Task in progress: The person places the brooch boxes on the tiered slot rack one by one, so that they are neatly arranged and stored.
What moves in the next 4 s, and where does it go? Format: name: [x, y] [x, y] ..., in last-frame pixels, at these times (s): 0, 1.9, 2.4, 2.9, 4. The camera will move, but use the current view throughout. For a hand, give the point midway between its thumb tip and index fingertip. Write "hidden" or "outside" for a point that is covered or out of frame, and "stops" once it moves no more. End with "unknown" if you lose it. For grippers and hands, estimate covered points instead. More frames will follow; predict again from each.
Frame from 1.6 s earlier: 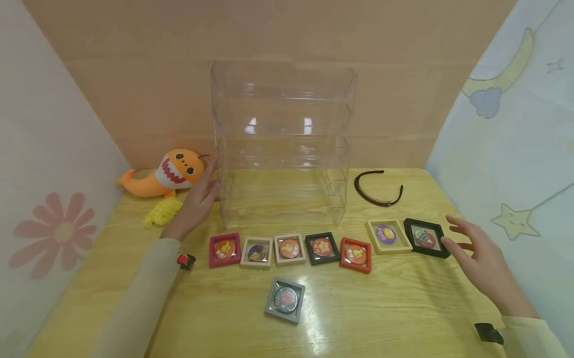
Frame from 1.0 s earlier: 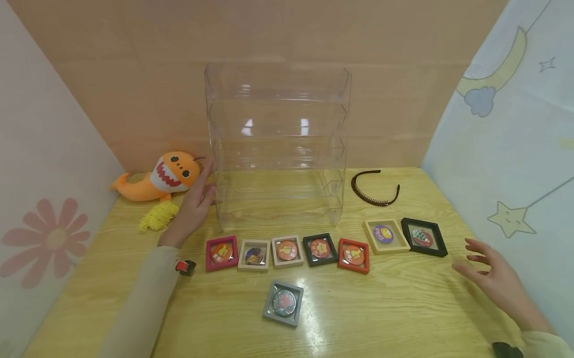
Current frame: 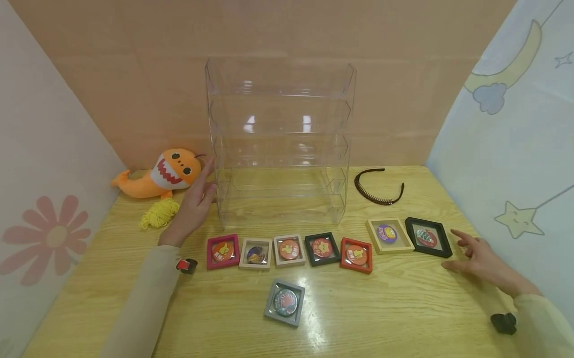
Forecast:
large black brooch box: [429, 237] [437, 240] [441, 242] [445, 243] hidden
right hand: [458, 249] [460, 248] [469, 245] [476, 241] unknown

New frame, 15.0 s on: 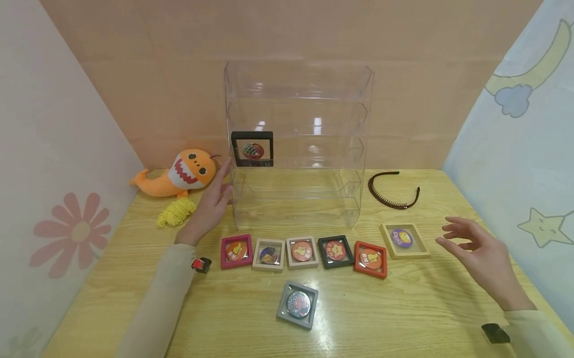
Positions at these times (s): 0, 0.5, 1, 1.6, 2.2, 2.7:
right hand: [451, 232] [457, 236] [451, 243] [433, 243] [423, 240] unknown

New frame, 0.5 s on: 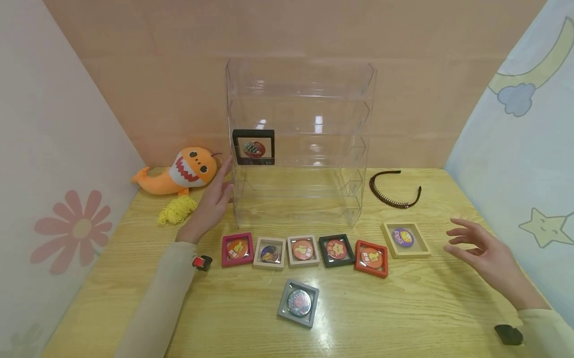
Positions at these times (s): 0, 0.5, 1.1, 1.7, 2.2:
right hand: [458, 236] [452, 243] [435, 243] [424, 240] unknown

